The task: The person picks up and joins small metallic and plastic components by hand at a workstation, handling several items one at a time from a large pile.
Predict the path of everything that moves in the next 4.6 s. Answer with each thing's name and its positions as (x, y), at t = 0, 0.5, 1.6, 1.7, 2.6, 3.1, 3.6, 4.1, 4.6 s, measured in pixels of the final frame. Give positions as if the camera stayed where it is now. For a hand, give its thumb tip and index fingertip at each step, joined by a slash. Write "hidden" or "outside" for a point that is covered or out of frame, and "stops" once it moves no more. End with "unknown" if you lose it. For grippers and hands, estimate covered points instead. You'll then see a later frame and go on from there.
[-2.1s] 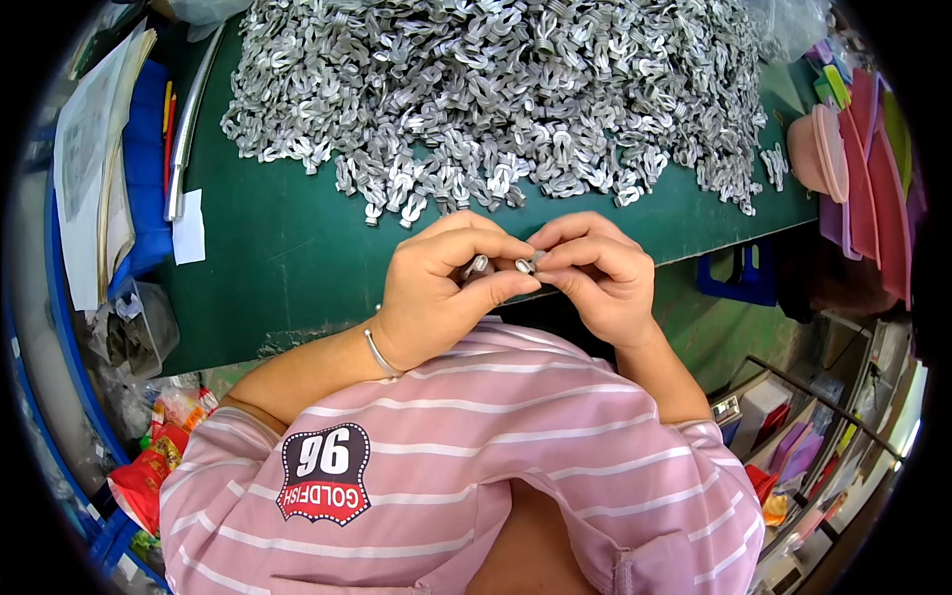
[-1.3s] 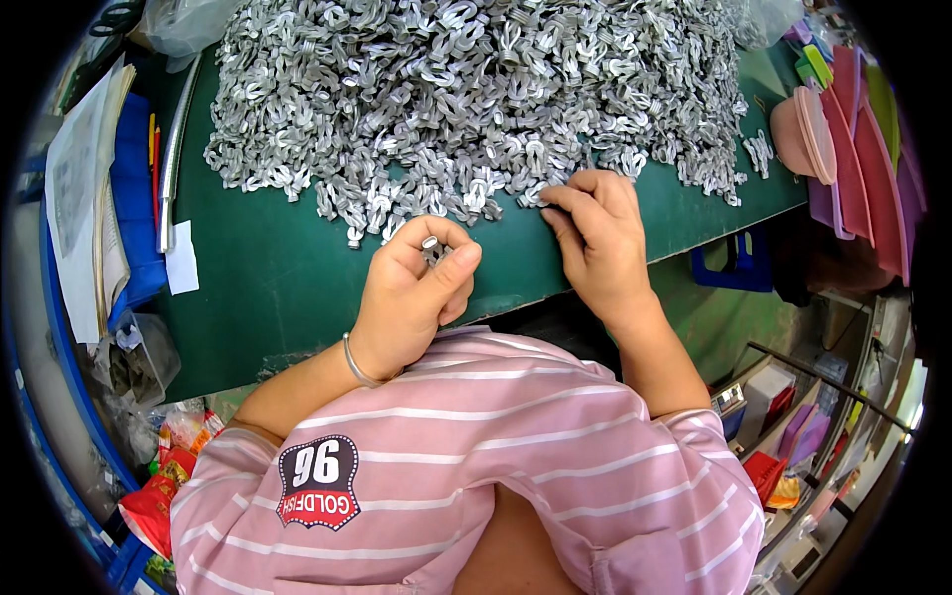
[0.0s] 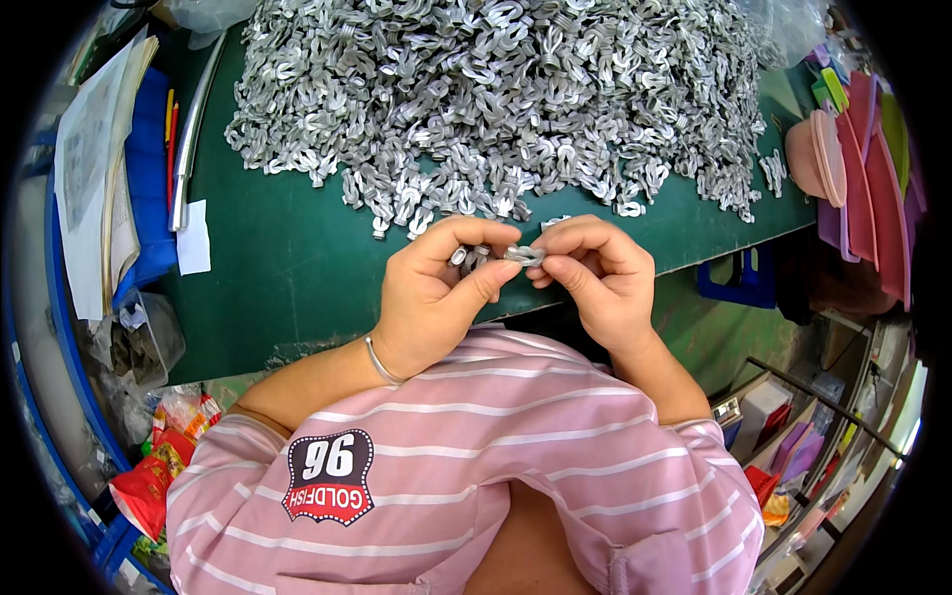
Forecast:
handful of small silver metal parts: (469, 259) (468, 280) (431, 235) (430, 215) (421, 216) (471, 265) (459, 250) (421, 229) (454, 249)
small silver metal link: (524, 256) (521, 275) (610, 103) outside hidden hidden hidden hidden hidden
small silver metal link: (555, 222) (555, 222) (555, 222) (555, 222) (555, 222) (524, 267) (532, 250) hidden hidden
small silver metal link: hidden hidden hidden hidden hidden hidden hidden (514, 212) (517, 238)
left hand: (511, 268)/(513, 243) (524, 292)/(521, 268) (476, 225)/(482, 210) (477, 205)/(480, 193) (466, 204)/(470, 196) (516, 279)/(516, 260) (503, 252)/(511, 242) (479, 218)/(478, 220) (505, 256)/(501, 232)
right hand: (552, 260)/(546, 243) (536, 284)/(535, 276) (639, 120)/(650, 94) (682, 1)/outside (592, 216)/(592, 201) (532, 270)/(531, 259) (537, 266)/(572, 221) (531, 223)/(543, 205) (545, 247)/(535, 225)

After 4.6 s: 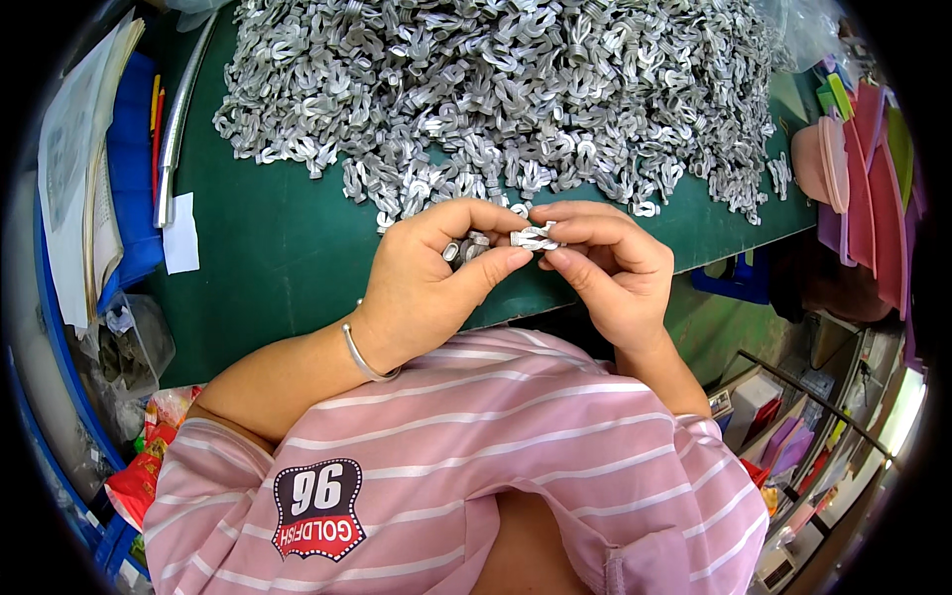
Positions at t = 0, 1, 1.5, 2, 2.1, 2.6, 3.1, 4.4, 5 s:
handful of small silver metal parts: (466, 248) (464, 261) (428, 215) (453, 262) (449, 258) (450, 244) (418, 220) (451, 229) (372, 201)
small silver metal link: (534, 238) (513, 255) hidden hidden hidden hidden hidden hidden hidden
small silver metal link: hidden hidden (536, 215) (543, 251) (539, 246) (537, 233) (421, 180) hidden hidden
left hand: (520, 257)/(516, 231) (487, 221)/(513, 220) (482, 213)/(490, 197) (519, 261)/(526, 242) (516, 258)/(524, 238) (512, 245)/(512, 218) (413, 176)/(458, 175) (507, 231)/(513, 220) (418, 161)/(417, 185)
right hand: (562, 249)/(554, 225) (568, 251)/(590, 210) (548, 225)/(545, 210) (546, 252)/(541, 238) (550, 251)/(548, 238) (555, 253)/(587, 213) (549, 218)/(556, 203) (535, 263)/(594, 216) (508, 225)/(506, 212)

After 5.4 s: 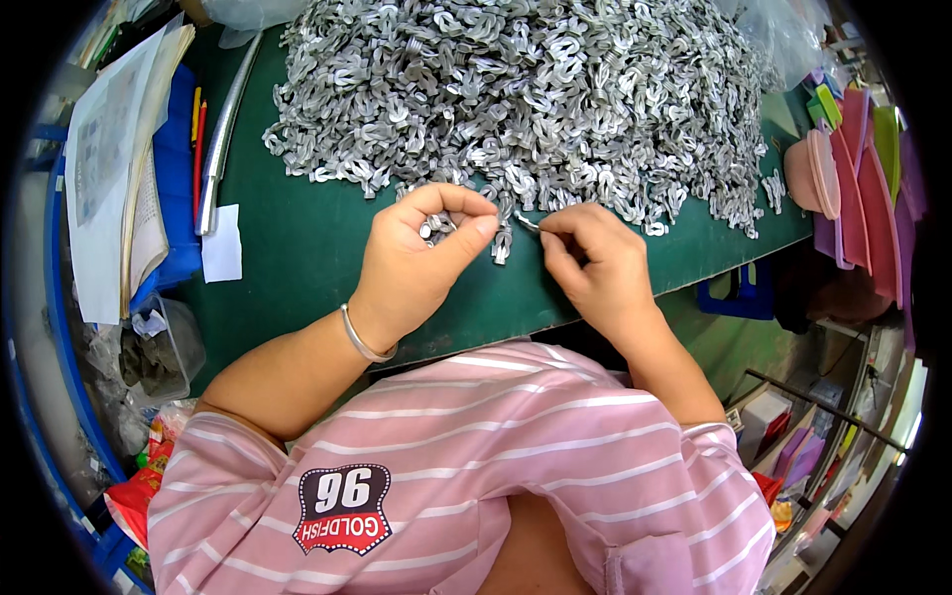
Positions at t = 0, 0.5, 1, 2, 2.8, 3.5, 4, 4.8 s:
handful of small silver metal parts: (437, 228) (465, 265) (459, 247) (427, 216) (457, 247) (415, 201) (443, 224) (454, 239)
small silver metal link: (527, 223) (533, 261) (529, 245) hidden hidden hidden hidden hidden
small silver metal link: hidden hidden hidden (516, 211) (523, 242) hidden hidden hidden
small silver metal link: (501, 247) (501, 247) (501, 247) (501, 247) (501, 247) (501, 247) (511, 290) (510, 291)
left hand: (491, 227)/(487, 211) (518, 274)/(514, 254) (509, 245)/(517, 230) (482, 212)/(476, 206) (508, 248)/(505, 235) (463, 184)/(465, 185) (497, 227)/(489, 201) (509, 260)/(499, 231)
right hand: (549, 241)/(548, 227) (549, 257)/(546, 243) (541, 268)/(594, 219) (539, 236)/(534, 218) (543, 256)/(553, 233) (508, 315)/(506, 299) (536, 251)/(529, 237) (543, 243)/(537, 231)

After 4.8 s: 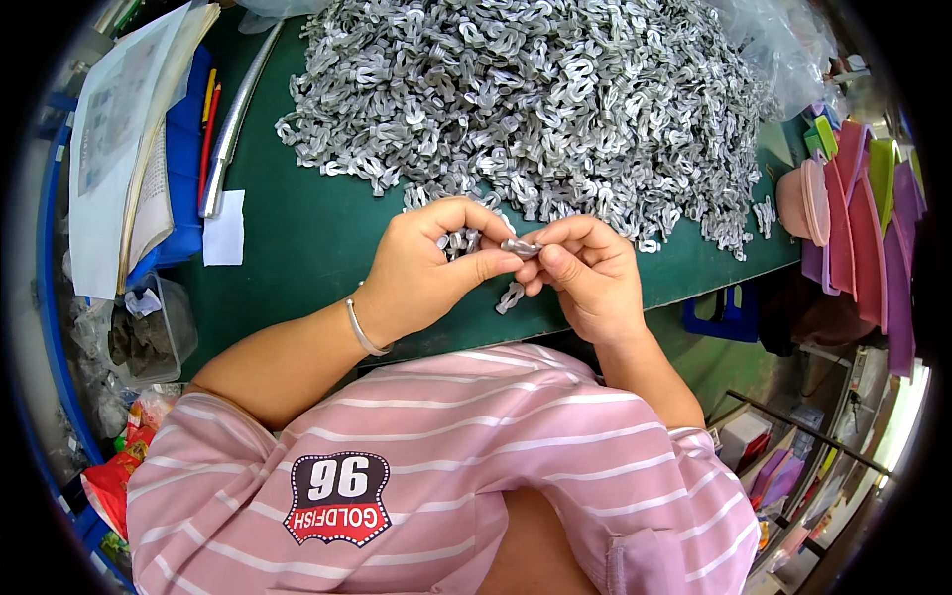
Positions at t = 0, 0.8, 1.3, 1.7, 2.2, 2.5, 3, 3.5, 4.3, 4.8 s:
handful of small silver metal parts: (460, 242) (447, 244) (439, 213) (466, 252) (460, 266) (440, 219) (449, 233) (461, 256) (425, 222) outside
small silver metal link: (521, 248) (489, 230) hidden hidden hidden hidden hidden hidden hidden hidden
small silver metal link: hidden hidden (514, 234) (526, 252) (495, 257) hidden hidden hidden hidden hidden
small silver metal link: hidden hidden hidden hidden hidden (518, 200) (510, 232) (512, 262) hidden hidden
left hand: (511, 265)/(504, 237) (462, 185)/(497, 204) (490, 217)/(487, 204) (509, 266)/(510, 240) (496, 223)/(511, 220) (490, 220)/(488, 219) (502, 243)/(496, 229) (514, 278)/(506, 250) (431, 166)/(446, 173) outside
right hand: (545, 252)/(539, 240) (537, 253)/(550, 229) (537, 241)/(533, 226) (546, 248)/(542, 233) (535, 264)/(549, 245) (529, 212)/(537, 198) (539, 233)/(535, 217) (531, 264)/(532, 249) (539, 226)/(551, 204) (557, 213)/(564, 203)

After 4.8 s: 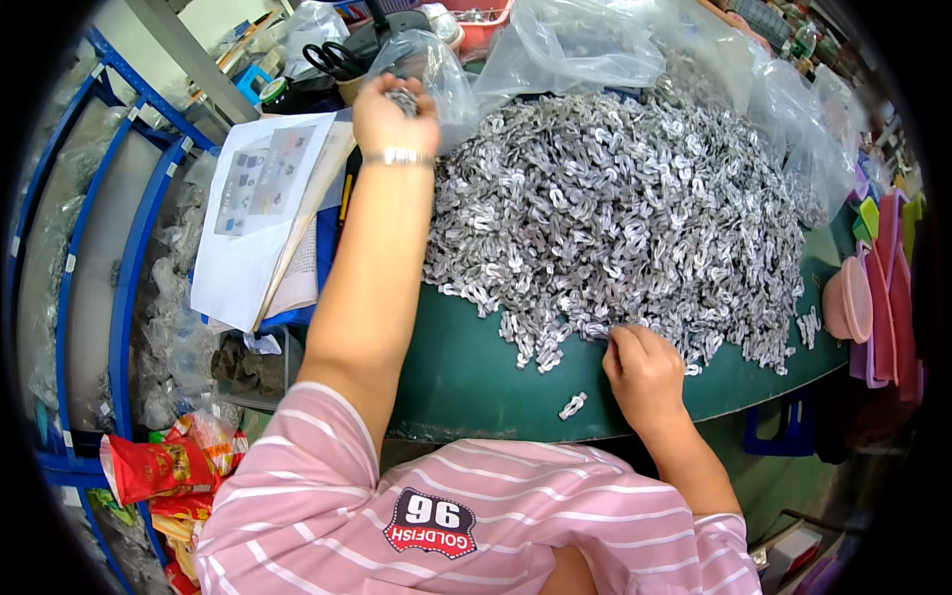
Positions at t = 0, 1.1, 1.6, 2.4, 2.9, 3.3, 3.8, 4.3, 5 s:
small silver metal link: hidden (583, 363) (534, 365) (539, 361) (540, 354) hidden hidden hidden hidden
small silver metal link: hidden hidden hidden (585, 369) (591, 362) (555, 347) hidden hidden hidden
left hand: (386, 82)/(391, 82) (574, 370)/(580, 351) (560, 331)/(568, 348) (576, 377)/(575, 358) (573, 359)/(581, 349) (551, 323)/(567, 320) (563, 346)/(563, 333) (575, 374)/(582, 359) (542, 313)/(548, 323)
right hand: (615, 342)/(620, 334) (598, 373)/(602, 358) (638, 348)/(643, 343) (601, 380)/(601, 369) (596, 376)/(621, 359) (607, 353)/(610, 343) (608, 346)/(607, 338) (602, 370)/(598, 359) (616, 342)/(612, 329)

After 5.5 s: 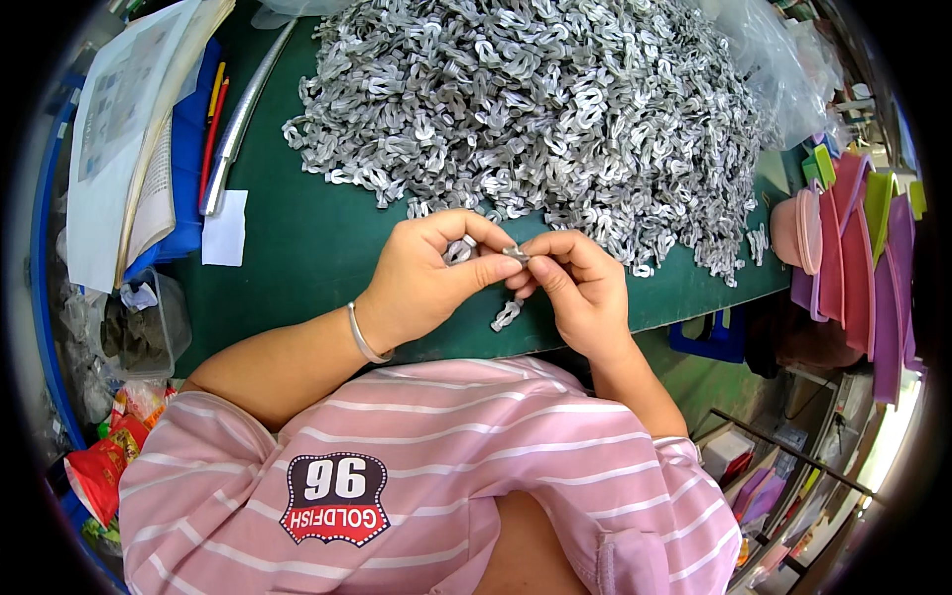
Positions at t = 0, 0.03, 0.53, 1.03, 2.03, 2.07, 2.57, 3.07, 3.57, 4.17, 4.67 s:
handful of small silver metal parts: (460, 250) (459, 253) (406, 201) (422, 221) (453, 261) (450, 248) (422, 225) (445, 235) (441, 234) (418, 200) (412, 194)
small silver metal link: hidden hidden (471, 258) (470, 260) (511, 225) (505, 215) hidden hidden hidden hidden hidden
small silver metal link: hidden hidden hidden hidden hidden hidden (489, 257) (510, 234) (510, 238) hidden hidden
left hand: (507, 263)/(507, 240) (508, 268)/(508, 248) (410, 158)/(439, 149) (430, 164)/(439, 161) (478, 208)/(495, 214) (473, 202)/(493, 209) (432, 175)/(448, 184) (500, 239)/(498, 232) (499, 240)/(501, 219) (403, 141)/(448, 158) (464, 189)/(468, 171)
right hand: (533, 260)/(527, 257) (532, 263)/(526, 259) (513, 240)/(510, 227) (489, 247)/(496, 231) (534, 245)/(561, 233) (539, 242)/(563, 231) (496, 262)/(515, 254) (521, 258)/(531, 247) (521, 261)/(532, 224) (520, 209)/(528, 190) (504, 199)/(510, 188)

